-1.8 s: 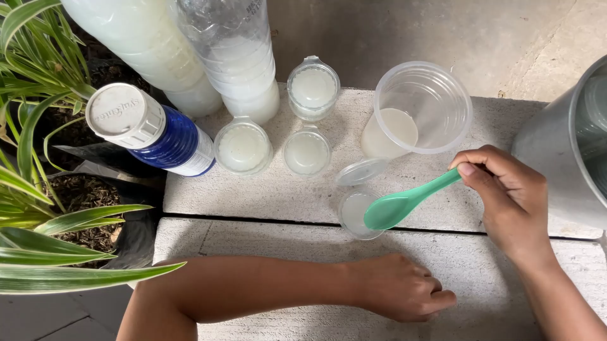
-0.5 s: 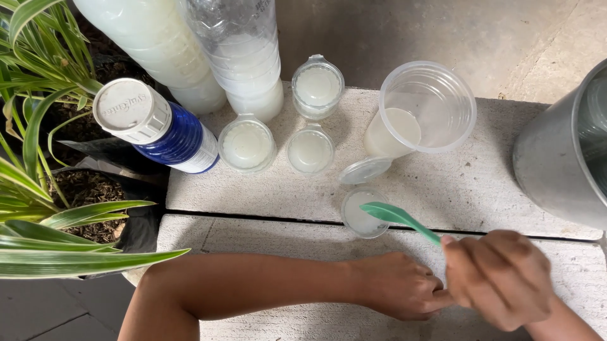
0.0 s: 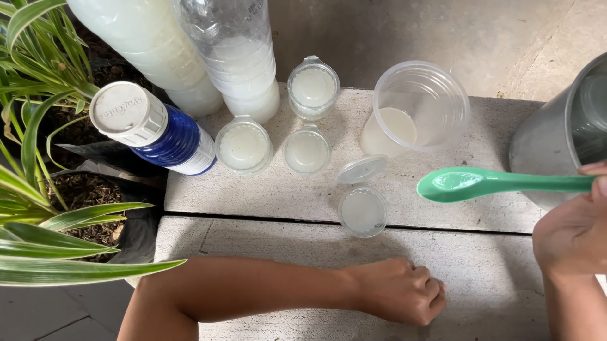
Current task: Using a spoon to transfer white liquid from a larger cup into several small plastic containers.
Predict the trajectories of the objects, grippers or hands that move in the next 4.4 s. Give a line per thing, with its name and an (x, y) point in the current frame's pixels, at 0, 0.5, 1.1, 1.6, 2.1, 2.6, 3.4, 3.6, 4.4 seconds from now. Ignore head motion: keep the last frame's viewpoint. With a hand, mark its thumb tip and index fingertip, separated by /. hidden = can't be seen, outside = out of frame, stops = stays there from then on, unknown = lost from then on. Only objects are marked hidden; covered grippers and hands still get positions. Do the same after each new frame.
green plastic spoon: (498, 182) (519, 105) (419, 102) (403, 117) (447, 96) (459, 90) (438, 183) (420, 187) (405, 186)
left hand: (423, 280)/(425, 288) (425, 293)/(406, 312) (372, 267)/(334, 195) (361, 234)/(339, 188) stops
right hand: (606, 183)/(586, 187) outside/(604, 124) (460, 75)/(448, 80) (443, 85)/(428, 89) (506, 46)/(496, 48) (520, 46)/(511, 48) (492, 140)/(482, 132) (466, 148)/(457, 145) (450, 150)/(442, 152)

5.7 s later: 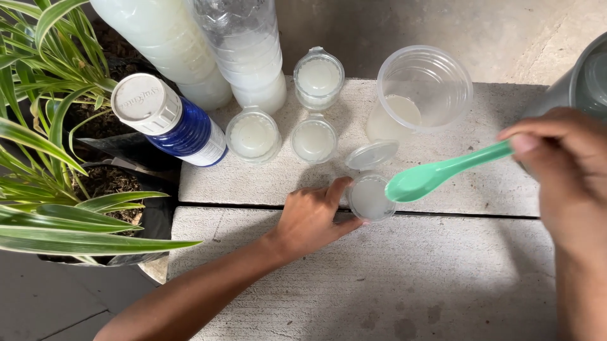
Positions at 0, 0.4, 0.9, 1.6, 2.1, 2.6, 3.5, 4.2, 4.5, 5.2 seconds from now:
green plastic spoon: (443, 170) (481, 81) (405, 99) (439, 93) (464, 87) (472, 88) (415, 177) (414, 175) (416, 176) (400, 199)
right hand: (522, 138)/(508, 133) (588, 66)/(569, 61) (451, 81)/(434, 82) (503, 45)/(491, 45) (529, 43)/(519, 43) (544, 46)/(538, 45) (461, 142)/(455, 143) (465, 142)/(457, 146) (467, 147)/(463, 154) (443, 206)/(440, 203)

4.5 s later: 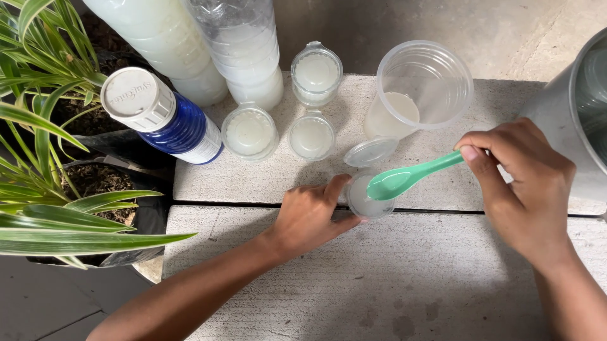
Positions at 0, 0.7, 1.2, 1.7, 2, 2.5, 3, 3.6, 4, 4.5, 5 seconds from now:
green plastic spoon: (414, 173) (398, 197) (509, 87) (408, 92) (407, 103) (450, 76) (460, 76) (431, 162) (409, 175) stops
right hand: (466, 144)/(461, 151) (441, 204)/(439, 200) (543, 104)/(526, 107) (445, 66)/(432, 66) (447, 59)/(431, 67) (507, 20)/(495, 26) (518, 22)/(504, 28) (487, 118)/(477, 115) (456, 137)/(448, 143) (455, 137)/(446, 144) (456, 138)/(448, 149)

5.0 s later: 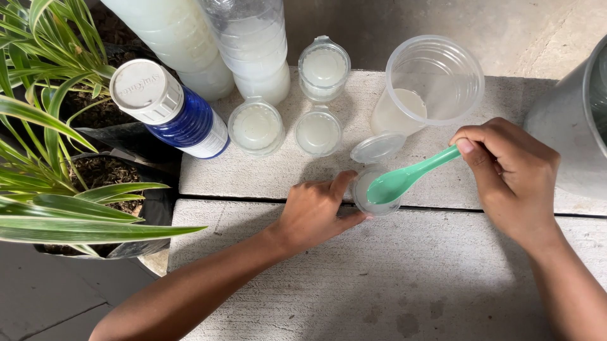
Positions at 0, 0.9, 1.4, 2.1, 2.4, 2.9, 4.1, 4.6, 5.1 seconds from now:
green plastic spoon: (412, 174) (419, 179) (515, 123) (512, 88) (522, 66) (430, 88) (465, 79) (503, 105) (444, 186)
left hand: (370, 216)/(351, 175) (371, 216)/(351, 175) (371, 219)/(356, 170) (367, 221)/(335, 190) (370, 232)/(344, 178) (370, 227)/(362, 170) (367, 223)/(360, 172) stops
right hand: (464, 135)/(457, 147) (485, 164)/(473, 161) (590, 104)/(573, 105) outside/(588, 79) outside/(587, 96) (476, 71)/(469, 69) (535, 36)/(527, 33) (580, 65)/(568, 70) (503, 162)/(495, 162)

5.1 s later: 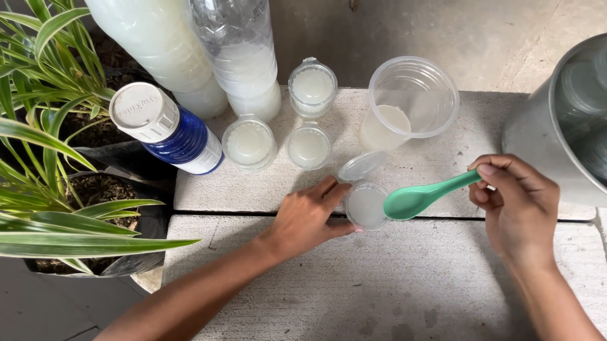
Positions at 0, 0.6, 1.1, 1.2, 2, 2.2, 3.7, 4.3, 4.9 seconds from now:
green plastic spoon: (432, 192) (418, 192) (412, 205) (411, 210) (513, 123) (471, 90) (442, 95) (453, 94) (458, 129)
right hand: (485, 168)/(478, 168) (480, 182)/(472, 180) (479, 220)/(471, 211) (468, 239)/(465, 229) (598, 134)/(585, 146) (558, 95)/(546, 92) (501, 56)/(492, 56) (512, 57)/(508, 56) (523, 86)/(514, 91)

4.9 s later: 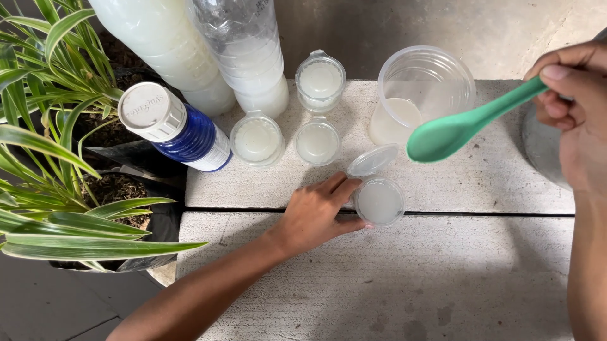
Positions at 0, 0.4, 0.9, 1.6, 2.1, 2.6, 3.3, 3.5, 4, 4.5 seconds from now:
green plastic spoon: (473, 120) (441, 184) (428, 187) (424, 190) (420, 195) (418, 204) (472, 75) (424, 89) (417, 104) (453, 78)
right hand: (545, 72)/(534, 78) (503, 144)/(493, 139) (488, 163)/(477, 163) (487, 171)/(477, 170) (486, 186)/(479, 185) (479, 229)/(477, 219) (565, 70)/(551, 73) (466, 56)/(460, 63) (466, 56)/(454, 59) (513, 25)/(506, 33)

